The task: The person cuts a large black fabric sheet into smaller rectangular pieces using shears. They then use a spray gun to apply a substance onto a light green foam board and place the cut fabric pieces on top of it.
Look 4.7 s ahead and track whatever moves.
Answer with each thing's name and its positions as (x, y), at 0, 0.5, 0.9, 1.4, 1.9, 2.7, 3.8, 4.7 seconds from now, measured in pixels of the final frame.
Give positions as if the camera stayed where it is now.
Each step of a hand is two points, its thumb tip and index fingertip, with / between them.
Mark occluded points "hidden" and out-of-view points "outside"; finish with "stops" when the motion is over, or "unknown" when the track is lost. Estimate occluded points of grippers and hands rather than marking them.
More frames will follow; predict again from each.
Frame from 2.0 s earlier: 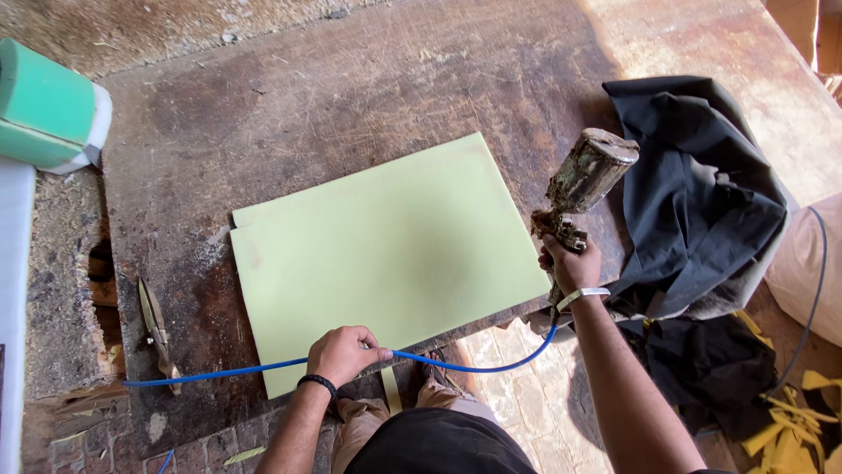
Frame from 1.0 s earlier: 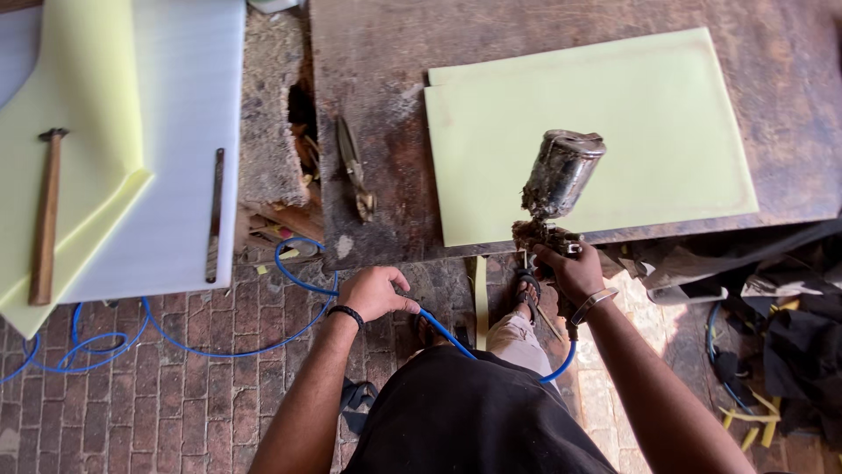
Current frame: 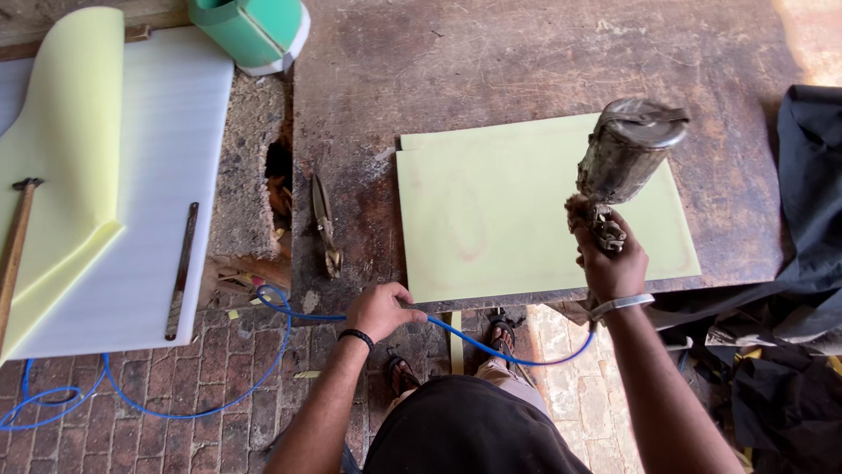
metal spray gun: (618, 178) (707, 191) (753, 193) (751, 226) (582, 197) (361, 165) (240, 175) (240, 175)
blue air hose: (322, 317) (371, 302) (392, 291) (409, 300) (334, 331) (181, 370) outside outside
left hand: (426, 319)/(408, 304) (481, 311)/(462, 295) (510, 302)/(490, 286) (532, 312)/(515, 293) (438, 324)/(419, 306) (260, 338)/(259, 321) (280, 286)/(283, 282) (642, 338)/(642, 332)
right hand: (577, 232)/(596, 216) (649, 243)/(673, 230) (681, 246)/(705, 227) (694, 278)/(698, 270) (563, 253)/(563, 245) (364, 216)/(383, 204) (352, 258)/(360, 248) (741, 373)/(743, 367)

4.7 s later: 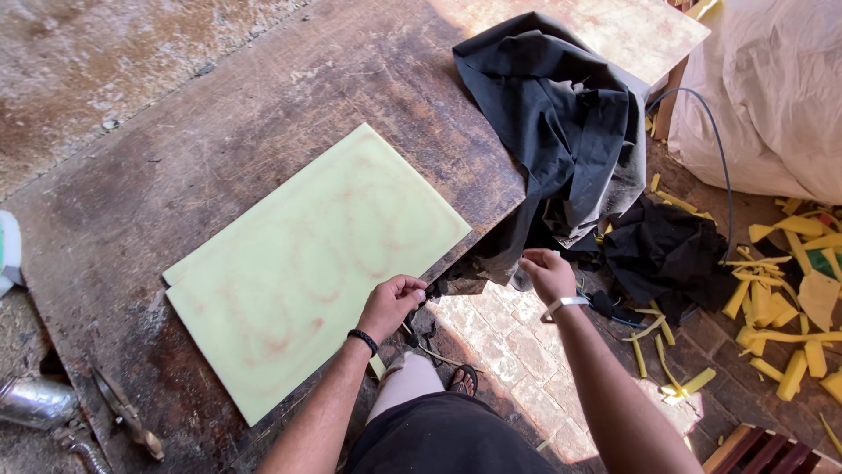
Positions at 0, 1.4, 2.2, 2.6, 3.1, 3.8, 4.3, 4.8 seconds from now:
large black fabric sheet: (559, 132) (570, 122) (546, 294) (497, 329) outside (439, 451) outside outside
left hand: (421, 295)/(423, 288) (513, 228)/(480, 224) (454, 376)/(444, 378) outside outside outside outside (363, 446)/(346, 430)
right hand: (521, 260)/(526, 253) (504, 226)/(504, 223) (511, 183)/(479, 195) (498, 163)/(491, 175) (437, 362)/(445, 369) (459, 348)/(469, 272) (438, 291)/(420, 288) (466, 424)/(421, 386)

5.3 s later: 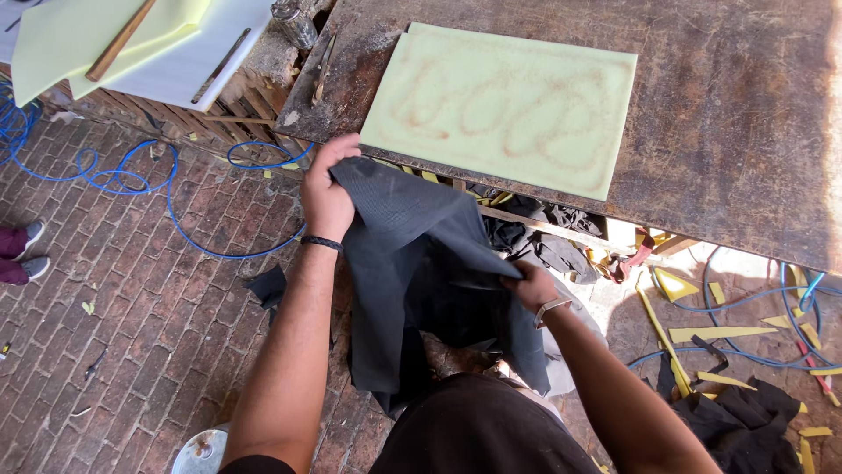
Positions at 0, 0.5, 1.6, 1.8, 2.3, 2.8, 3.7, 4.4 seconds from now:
large black fabric sheet: (421, 263) (425, 270) (405, 245) (415, 231) (371, 178) (407, 207) (439, 170) (473, 130)
left hand: (355, 170)/(360, 152) (367, 184)/(370, 174) (254, 145)/(250, 146) (222, 134)/(222, 132) outside (181, 62)/(184, 71) (259, 47)/(258, 48) (272, 16)/(273, 28)
right hand: (503, 279)/(508, 264) (518, 279)/(518, 260) (662, 248)/(660, 254) (749, 177)/(760, 168) (735, 169)/(746, 157) (798, 187)/(791, 171) (740, 172)/(737, 168) (824, 89)/(827, 95)

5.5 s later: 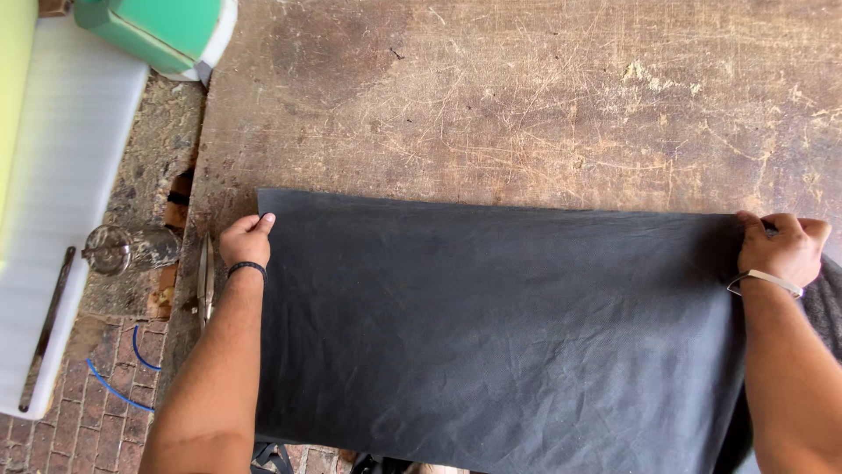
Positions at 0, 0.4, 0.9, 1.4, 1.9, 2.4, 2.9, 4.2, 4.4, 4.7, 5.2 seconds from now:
large black fabric sheet: (500, 329) (481, 335) (432, 335) (412, 311) (466, 339) (564, 338) (586, 354) (515, 337) (489, 346) (494, 347) (513, 340)
left hand: (270, 217)/(259, 220) (279, 222)/(270, 222) (293, 225)/(289, 226) (284, 306)/(269, 299) (362, 327)/(352, 293) (471, 327)/(467, 280) (550, 264)/(552, 222) (370, 409)/(355, 364) (358, 406)/(347, 359) (383, 269)/(375, 228) (388, 247)/(379, 206)
right hand: (740, 229)/(762, 232) (554, 253)/(589, 230) (316, 257)/(337, 214) (306, 240)/(325, 199) (362, 349)/(382, 310) (588, 385)/(635, 363) (649, 251)/(698, 218) (647, 430)/(715, 424) (558, 400)/(612, 385) (408, 328)/(438, 290) (402, 247)/(421, 208)

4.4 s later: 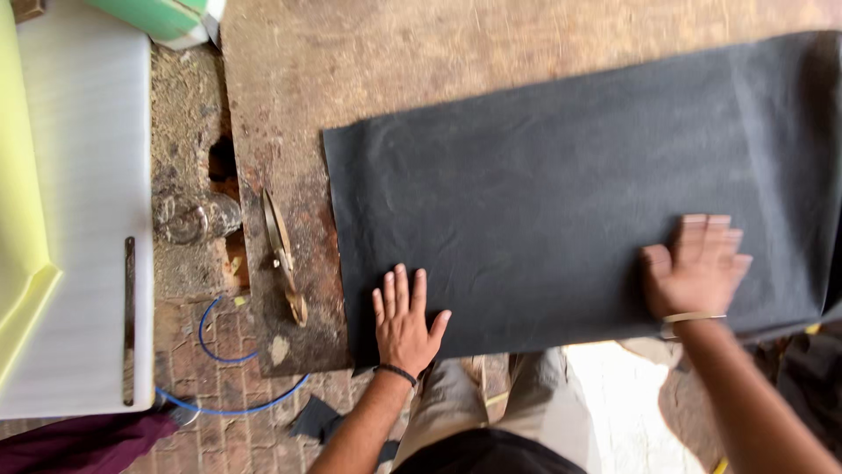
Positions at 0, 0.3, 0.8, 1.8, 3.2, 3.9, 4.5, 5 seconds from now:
large black fabric sheet: (566, 211) (563, 195) (593, 159) (643, 174) (448, 204) (495, 313) (441, 336) (441, 336)
large metal shears: (284, 259) (284, 259) (284, 259) (284, 259) (284, 259) (284, 259) (279, 250) (348, 332)
left hand: (450, 303)/(426, 261) (436, 167)/(417, 127) (434, 146)/(414, 106) (633, 231)/(621, 179) (440, 319)/(419, 279) (366, 330)/(360, 316) (308, 273)/(285, 267) (363, 354)/(373, 346)
right hand: (651, 240)/(703, 210) (479, 215)/(498, 171) (452, 135)/(460, 92) (673, 167)/(731, 137) (345, 158)/(347, 115) (401, 372)/(380, 335) (394, 380)/(378, 334) (356, 393)/(349, 378)

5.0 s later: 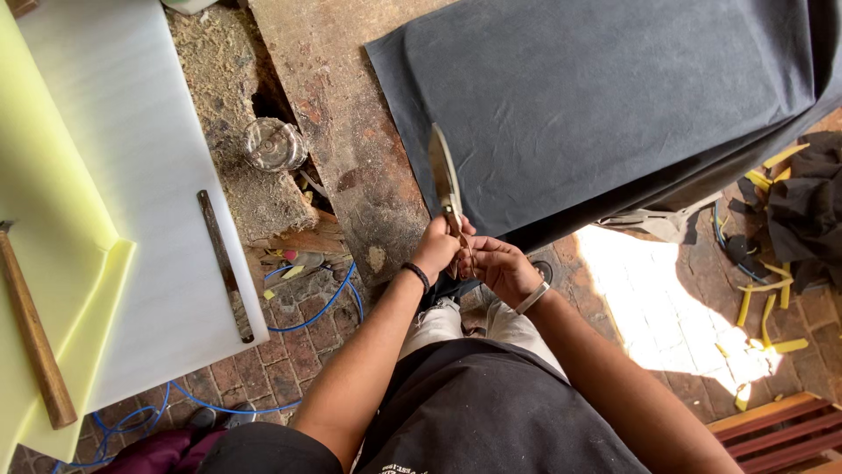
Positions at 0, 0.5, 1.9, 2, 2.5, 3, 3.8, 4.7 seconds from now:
large black fabric sheet: (592, 112) (587, 119) (591, 113) (595, 104) (595, 51) (557, 20) (703, 60) (791, 73)
large metal shears: (450, 204) (478, 201) (503, 266) (498, 256) (452, 173) (394, 39) (761, 198) (786, 187)
left hand: (458, 240)/(467, 228) (479, 237)/(485, 223) (456, 222)/(454, 226) (455, 224)/(454, 226) (450, 227)/(449, 226) (443, 220)/(439, 223) (618, 169)/(629, 142) (704, 170)/(702, 160)
right hand: (479, 253)/(465, 245) (489, 256)/(494, 233) (506, 304)/(518, 319) (498, 291)/(506, 306) (451, 196)/(461, 220) (389, 67)/(406, 93) (742, 215)/(725, 241) (775, 209)/(769, 235)

